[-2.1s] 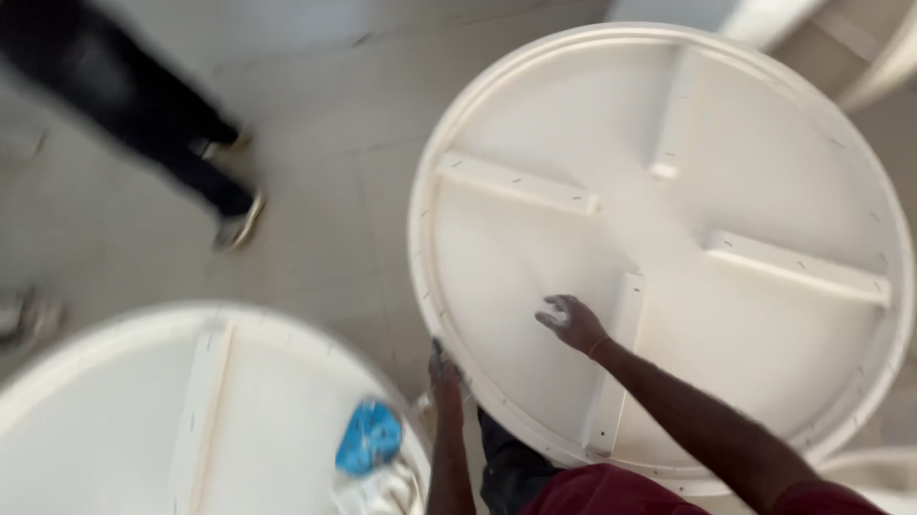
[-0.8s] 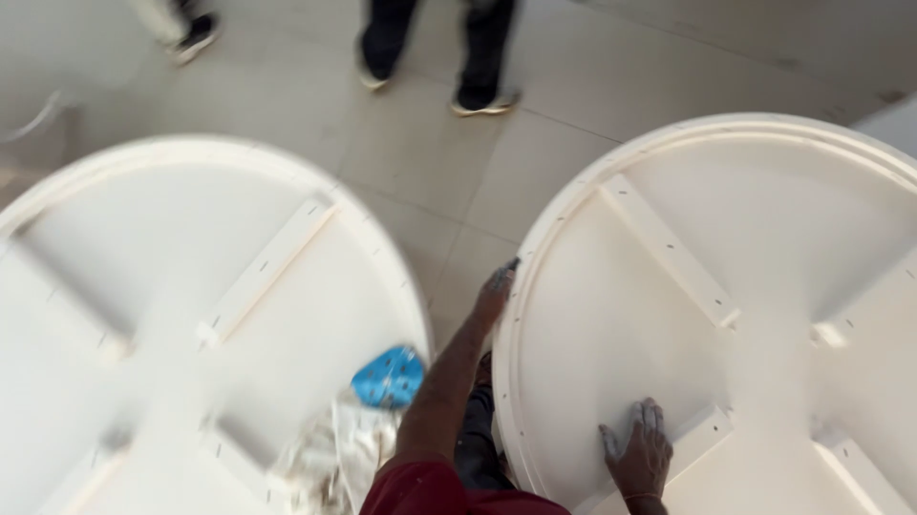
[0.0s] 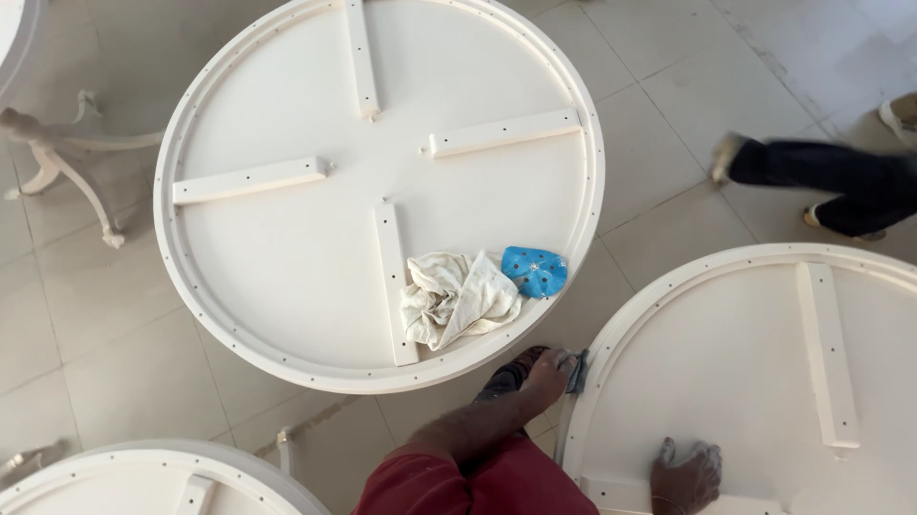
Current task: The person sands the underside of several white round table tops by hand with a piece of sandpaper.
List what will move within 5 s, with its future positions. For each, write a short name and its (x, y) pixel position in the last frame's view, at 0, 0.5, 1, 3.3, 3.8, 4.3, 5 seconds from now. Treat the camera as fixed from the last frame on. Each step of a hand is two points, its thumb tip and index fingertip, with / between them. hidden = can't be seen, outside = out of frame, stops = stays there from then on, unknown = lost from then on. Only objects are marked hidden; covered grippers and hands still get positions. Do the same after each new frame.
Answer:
grey-blue piece of sandpaper: (577, 372) (588, 366) (608, 309) hidden hidden hidden (726, 268)
left hand: (575, 360)/(571, 356) (604, 391)/(585, 351) (615, 317)/(604, 311) unknown
right hand: (667, 441)/(702, 443) (671, 446)/(704, 448) (674, 445)/(709, 449) outside outside outside outside

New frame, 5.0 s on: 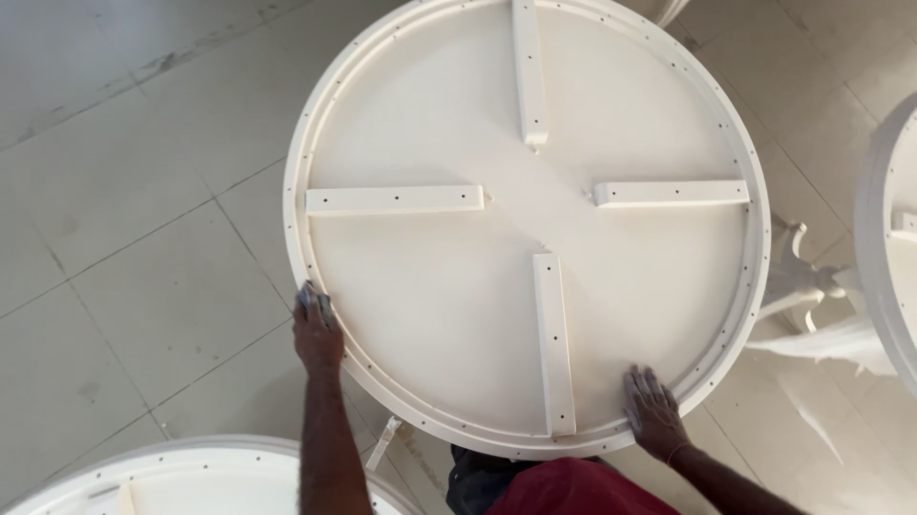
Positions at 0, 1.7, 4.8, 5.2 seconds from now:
grey-blue piece of sandpaper: (308, 298) (303, 281) (313, 254) (401, 363)
left hand: (330, 311)/(312, 288) (320, 294)/(303, 269) (335, 273)/(316, 244) (419, 372)/(397, 357)

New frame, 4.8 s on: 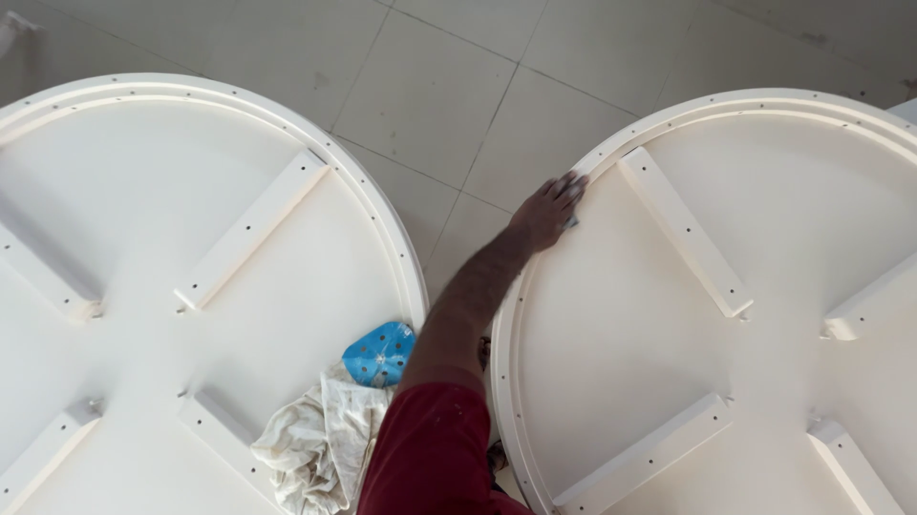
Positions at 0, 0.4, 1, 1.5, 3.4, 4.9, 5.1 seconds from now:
grey-blue piece of sandpaper: (570, 193) (526, 328) (535, 462) (542, 481) outside (530, 193) (519, 214)
left hand: (564, 222)/(581, 190) (527, 350)/(528, 322) (532, 482)/(541, 453) (538, 500)/(549, 472) (377, 2)/outside (531, 221)/(554, 208) (524, 241)/(544, 219)

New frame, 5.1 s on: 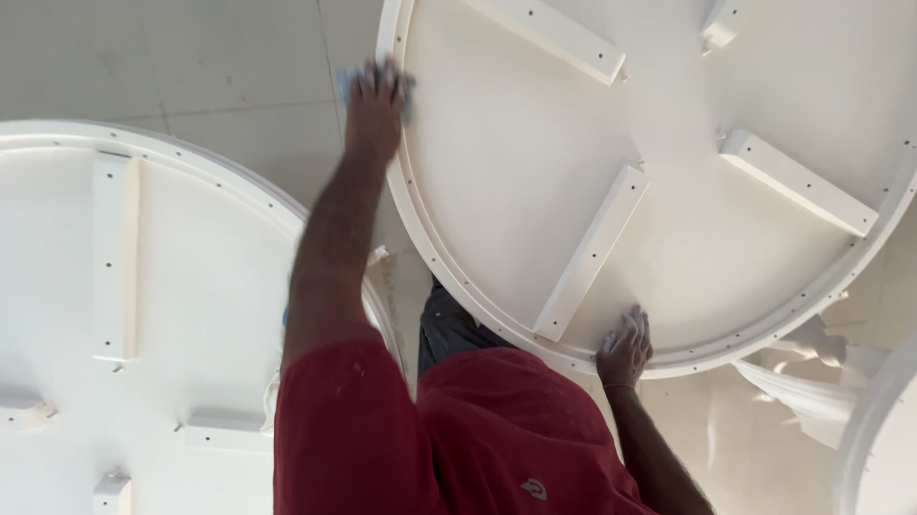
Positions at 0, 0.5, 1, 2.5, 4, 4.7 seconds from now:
grey-blue piece of sandpaper: (372, 89) (466, 303) (373, 115) (427, 245) (491, 269) (445, 68)
left hand: (395, 115)/(401, 79) (497, 324)/(498, 310) (383, 153)/(407, 151) (436, 271)/(446, 265) (507, 264)/(514, 227) (454, 87)/(461, 61)

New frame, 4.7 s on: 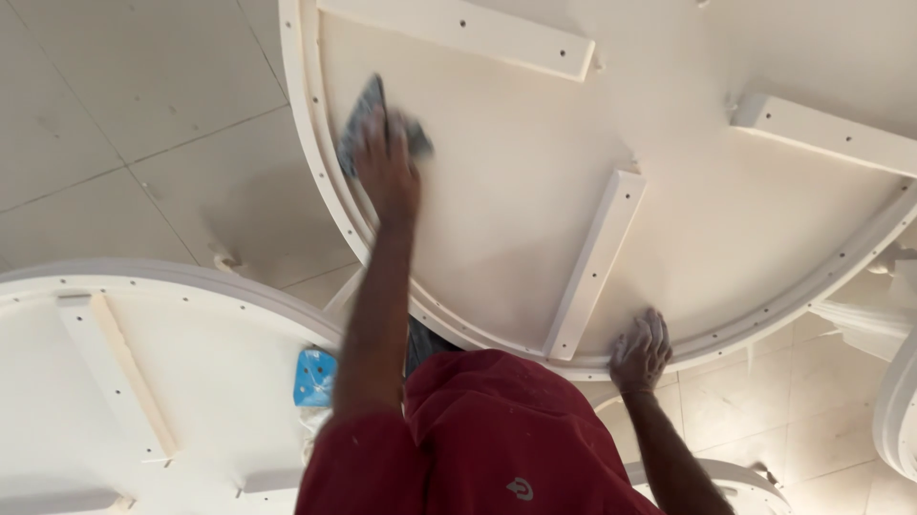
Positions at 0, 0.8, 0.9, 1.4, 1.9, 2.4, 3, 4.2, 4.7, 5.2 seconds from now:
grey-blue piece of sandpaper: (378, 129) (536, 123) (511, 120) (582, 138) (593, 140) (644, 72) (579, 148) (516, 306) (574, 201) (385, 119)
left hand: (394, 144)/(394, 115) (537, 143)/(554, 111) (505, 133)/(523, 95) (602, 145)/(595, 103) (624, 168)/(637, 122) (677, 96)/(684, 43) (599, 169)/(624, 133) (521, 325)/(535, 295) (578, 221)/(589, 183) (433, 134)/(411, 98)

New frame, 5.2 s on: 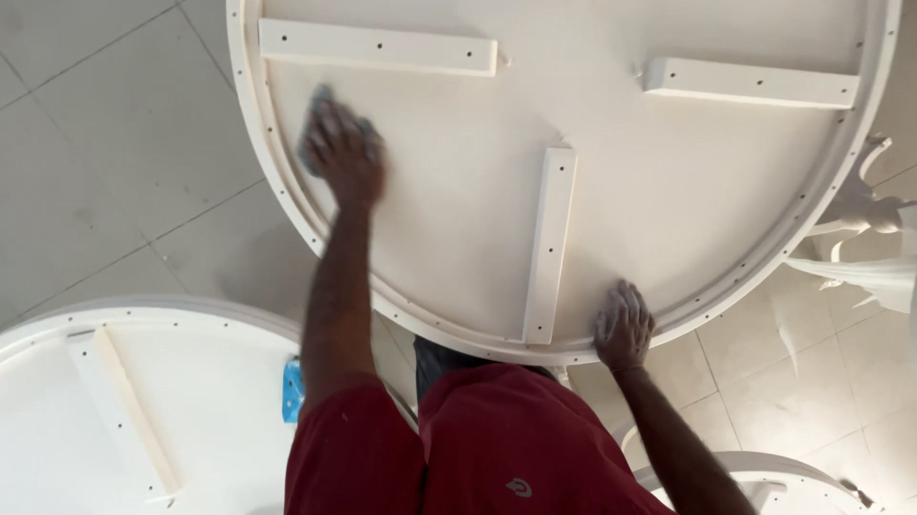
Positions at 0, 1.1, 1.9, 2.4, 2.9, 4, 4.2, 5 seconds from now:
grey-blue piece of sandpaper: (332, 133) (502, 264) (411, 262) (445, 301) (433, 298) (298, 112) (302, 106) (519, 325)
left hand: (378, 141)/(352, 112) (520, 297)/(524, 267) (415, 279)/(415, 267) (448, 326)/(454, 319) (429, 317)/(437, 312) (286, 137)/(285, 118) (292, 133)/(289, 112) (524, 345)/(522, 331)

